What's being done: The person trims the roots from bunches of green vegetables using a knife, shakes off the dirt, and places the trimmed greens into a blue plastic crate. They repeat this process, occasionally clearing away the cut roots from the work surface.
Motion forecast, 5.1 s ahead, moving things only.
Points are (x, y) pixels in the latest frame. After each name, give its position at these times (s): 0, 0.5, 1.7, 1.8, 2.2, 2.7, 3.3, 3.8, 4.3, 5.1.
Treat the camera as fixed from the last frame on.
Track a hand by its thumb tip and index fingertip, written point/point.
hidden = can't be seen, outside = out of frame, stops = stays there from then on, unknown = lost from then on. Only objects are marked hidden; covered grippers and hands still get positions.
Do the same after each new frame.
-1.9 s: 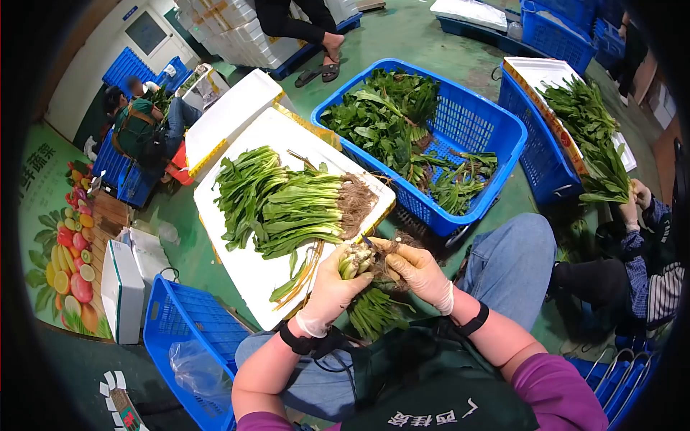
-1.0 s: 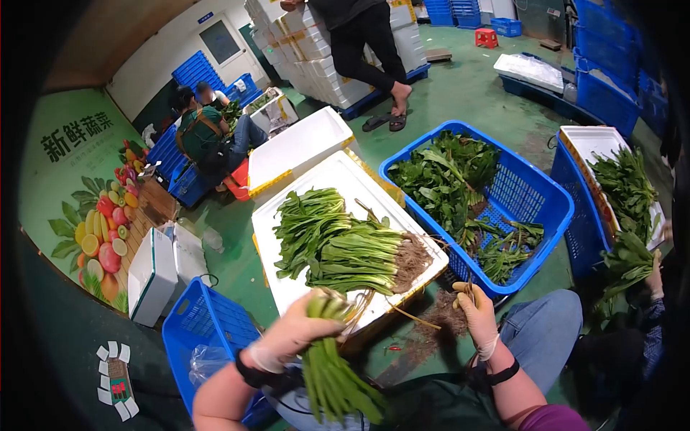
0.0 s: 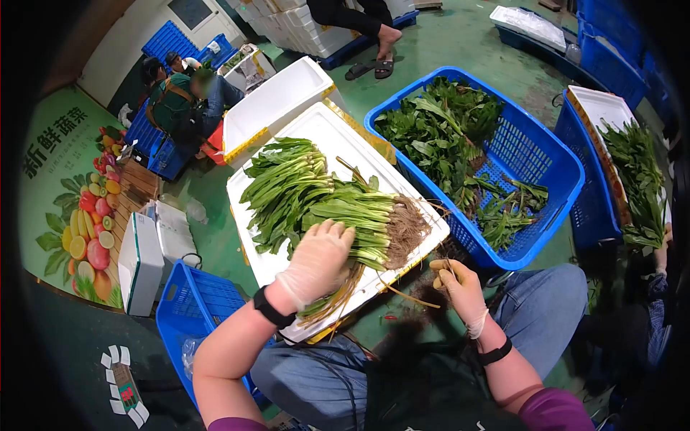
bunch of leafy greens: (361, 219) (358, 220) (356, 217) (357, 220) (349, 229) (353, 229) (338, 235) (323, 230) (242, 206) (356, 257)
small knife: (450, 269) (457, 273) (454, 274) (453, 274) (452, 276) (456, 277) (452, 278) (457, 272) (473, 258) (411, 211)
left hand: (343, 261)/(347, 227) (362, 240)/(374, 207) (373, 239)/(385, 197) (369, 248)/(381, 200) (358, 253)/(376, 209) (361, 249)/(367, 219) (349, 242)/(353, 215) (339, 230)/(335, 196) (230, 193)/(215, 158) (367, 265)/(370, 209)
right hand: (442, 274)/(434, 268) (449, 277)/(440, 272) (447, 277)/(438, 273) (446, 276)/(438, 272) (444, 279)/(435, 273) (449, 280)/(440, 274) (446, 282)/(436, 276) (446, 280)/(439, 269) (452, 275)/(444, 264) (382, 237)/(372, 224)

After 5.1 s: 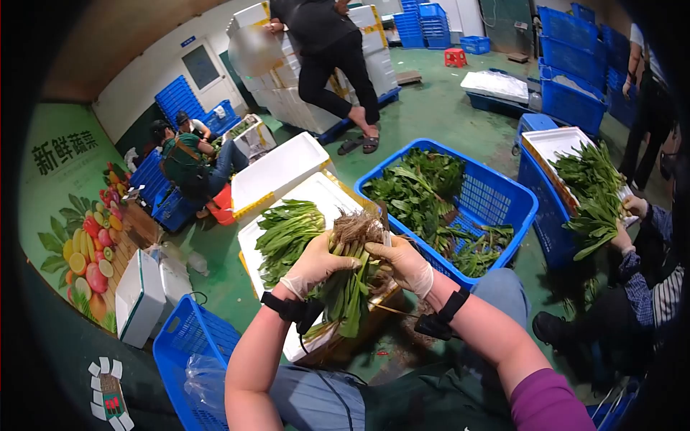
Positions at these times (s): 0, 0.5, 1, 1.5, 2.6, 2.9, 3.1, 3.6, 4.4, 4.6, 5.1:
bunch of leafy greens: (350, 269) (373, 268) (381, 266) (380, 272) (291, 280) (338, 303) (366, 307) (316, 305) (281, 297) (285, 299) (267, 296)
small knife: (385, 228) (401, 233) (408, 232) (400, 233) (397, 232) (389, 237) (389, 240) (407, 266) (419, 260) (422, 258) (383, 245)
loose leafy stalk: hidden hidden hidden hidden hidden hidden hidden (381, 272) (372, 268) (371, 257) (377, 264)
left hand: (358, 263)/(360, 230) (374, 250)/(377, 250) (375, 242)/(379, 238) (387, 266)/(391, 257) (268, 267)/(274, 237) (328, 305)/(340, 274) (359, 305)/(378, 280) (289, 293)/(298, 264) (233, 288)/(240, 263) (234, 289)/(240, 264) (217, 293)/(221, 269)
right hand: (367, 244)/(361, 240) (383, 245)/(378, 237) (386, 244)/(381, 237) (381, 247)/(379, 238) (382, 242)/(369, 243) (368, 255)/(356, 251) (371, 263)/(367, 263) (397, 284)/(387, 277) (390, 287)/(387, 273) (392, 257)/(387, 243) (379, 307)/(367, 300)

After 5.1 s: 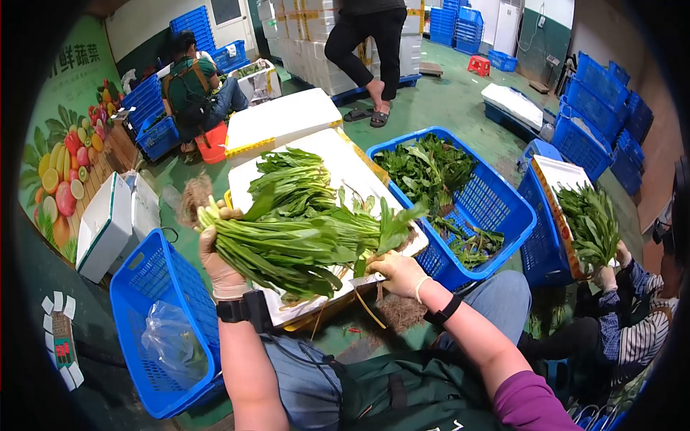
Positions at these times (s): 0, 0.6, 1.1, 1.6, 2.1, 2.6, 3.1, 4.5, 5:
bunch of leafy greens: (270, 246) (228, 254) (312, 267) (380, 298) (399, 307) (379, 301) (385, 306) (395, 312) (405, 324)
small knife: (419, 214) (375, 188) (416, 225) (423, 240) (432, 257) (440, 276) (433, 278) (410, 296) (432, 282)
loose leafy stalk: (388, 235) (329, 199) hidden hidden hidden hidden hidden hidden hidden
left hand: (209, 231)/(220, 202) (193, 245)/(196, 211) (326, 264)/(327, 247) (395, 304)/(397, 283) (414, 304)/(420, 281) (411, 302)/(403, 287) (415, 315)/(411, 282) (412, 301)/(411, 284) (419, 320)/(424, 308)
right hand: (380, 281)/(369, 271) (350, 190)/(348, 188) (400, 227)/(397, 220) (372, 266)/(376, 236) (388, 264)/(387, 246) (448, 286)/(437, 271) (426, 290)/(424, 277) (420, 299)/(416, 277) (414, 294)/(413, 286)

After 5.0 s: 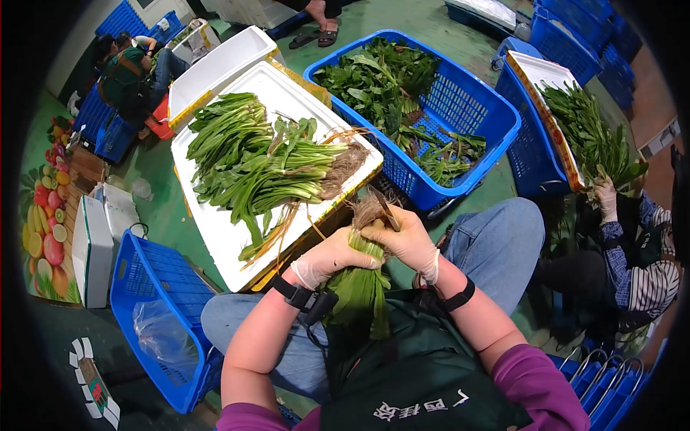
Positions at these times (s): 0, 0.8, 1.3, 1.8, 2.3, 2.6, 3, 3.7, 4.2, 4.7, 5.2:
bunch of leafy greens: (361, 269) (371, 266) (356, 255) (357, 257) (359, 254) (347, 251) (346, 249) (348, 259) (360, 270) (358, 272) (260, 276)
small knife: (387, 212) (406, 199) (373, 227) (372, 227) (400, 220) (379, 227) (382, 232) (404, 221) (373, 244) (401, 218) (400, 199)
left hand: (378, 263)/(385, 246) (384, 264)/(393, 250) (372, 249)/(376, 227) (374, 252)/(379, 228) (374, 255)/(375, 235) (378, 256)/(376, 231) (374, 256)/(369, 232) (363, 259)/(363, 241) (373, 276)/(381, 252) (371, 280)/(380, 259) (270, 274)/(271, 228)
right hand: (365, 232)/(364, 221) (379, 213)/(375, 211) (373, 232)/(368, 210) (375, 233)/(371, 210) (399, 220)/(392, 203) (379, 238)/(379, 232) (382, 236)/(377, 223) (402, 222)/(402, 207) (383, 243)/(365, 224) (392, 229)/(387, 206) (404, 207)/(399, 193)

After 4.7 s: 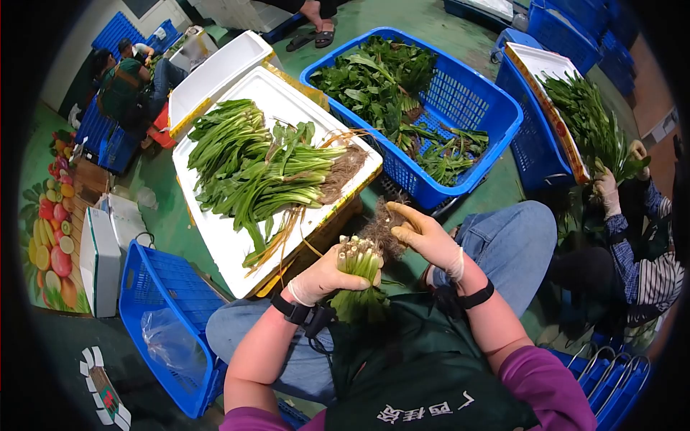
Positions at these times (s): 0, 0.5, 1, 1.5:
bunch of leafy greens: (358, 278) (256, 288) (211, 129) (217, 114)
small knife: (401, 221) (399, 201) (376, 207) (375, 206)
left hand: (371, 286)/(380, 264) (266, 285)/(266, 239) (222, 141)/(224, 113) (257, 151)/(252, 138)
right hand: (392, 232)/(387, 209) (404, 210)/(399, 195) (379, 213)/(373, 206) (376, 209)/(370, 203)

